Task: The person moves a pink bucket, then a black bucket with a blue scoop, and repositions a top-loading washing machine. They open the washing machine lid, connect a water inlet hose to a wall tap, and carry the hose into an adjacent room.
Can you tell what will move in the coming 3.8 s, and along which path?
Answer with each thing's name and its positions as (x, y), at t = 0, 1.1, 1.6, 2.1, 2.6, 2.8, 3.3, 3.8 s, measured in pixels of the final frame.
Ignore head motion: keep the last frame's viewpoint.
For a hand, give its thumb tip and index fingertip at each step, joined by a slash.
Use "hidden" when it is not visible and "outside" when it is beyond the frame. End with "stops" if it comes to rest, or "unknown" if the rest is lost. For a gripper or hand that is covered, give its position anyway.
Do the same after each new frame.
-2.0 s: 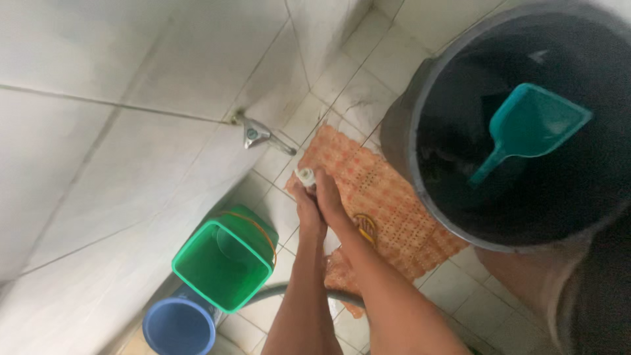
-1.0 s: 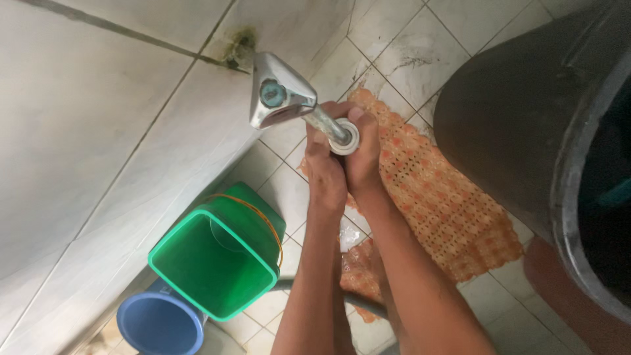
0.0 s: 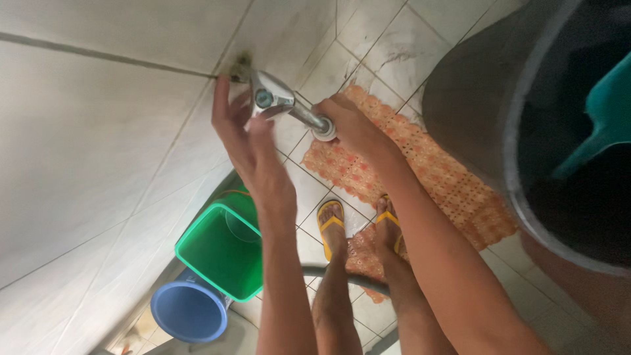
water inlet hose with white connector: (324, 130) (323, 123) (322, 126) (434, 231) stops
chrome tap handle: (266, 98) (272, 99) (266, 98) (270, 110) (273, 122) (273, 122) (273, 122) hidden
left hand: (263, 117)/(232, 80) (241, 63)/(260, 112) (271, 115)/(241, 67) (371, 138)/(304, 62) outside outside outside outside
right hand: (322, 114)/(315, 122) (313, 110)/(313, 132) (324, 68)/(312, 98) (435, 131)/(405, 125) outside outside outside outside

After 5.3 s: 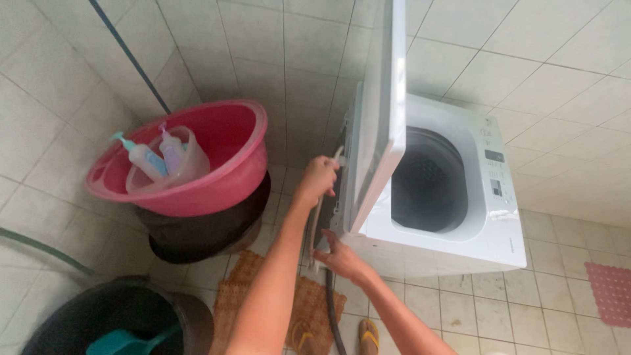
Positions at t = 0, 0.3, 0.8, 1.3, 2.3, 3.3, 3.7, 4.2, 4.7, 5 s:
grey power cord with white plug: (315, 222) (294, 155) outside outside outside outside outside outside (603, 121) (551, 183)
left hand: (332, 164)/(336, 169) (296, 13)/(303, 23) unknown
right hand: (313, 252)/(326, 230) (299, 237)/(300, 246) outside outside outside outside outside outside outside outside

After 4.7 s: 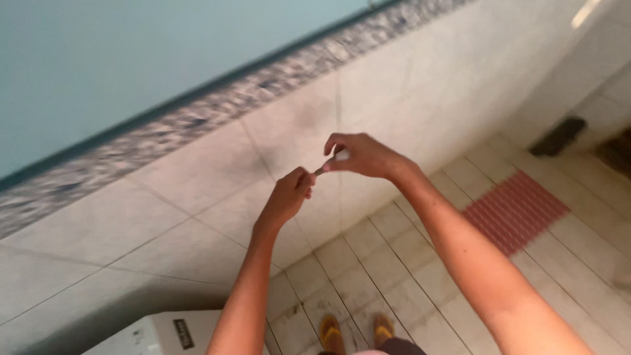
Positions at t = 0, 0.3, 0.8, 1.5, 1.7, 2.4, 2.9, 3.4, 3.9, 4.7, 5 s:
grey power cord with white plug: (320, 171) (353, 222) (355, 260) (349, 264) (346, 266) (377, 281) (377, 281) hidden hidden hidden hidden
left hand: (313, 176)/(312, 188) (348, 217)/(348, 217) (375, 220)/(375, 218) (350, 232)/(350, 231) (342, 233)/(342, 234) (378, 215)/(374, 208) (526, 174)/(518, 162) outside outside outside outside
right hand: (330, 166)/(333, 156) (369, 218)/(368, 207) (377, 229)/(386, 224) (369, 238)/(377, 235) (368, 238)/(374, 235) (402, 216)/(402, 209) (529, 184)/(532, 177) outside outside outside outside

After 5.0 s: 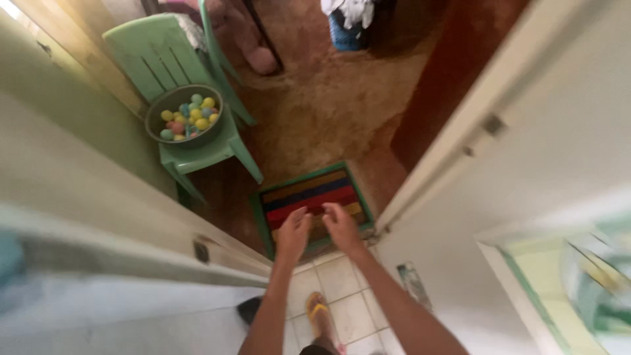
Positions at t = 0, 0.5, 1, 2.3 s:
left hand: (308, 214)/(304, 207) (320, 121)/(319, 120) (329, 57)/(328, 59) outside
right hand: (325, 215)/(325, 204) (330, 133)/(333, 126) (341, 65)/(344, 61) outside

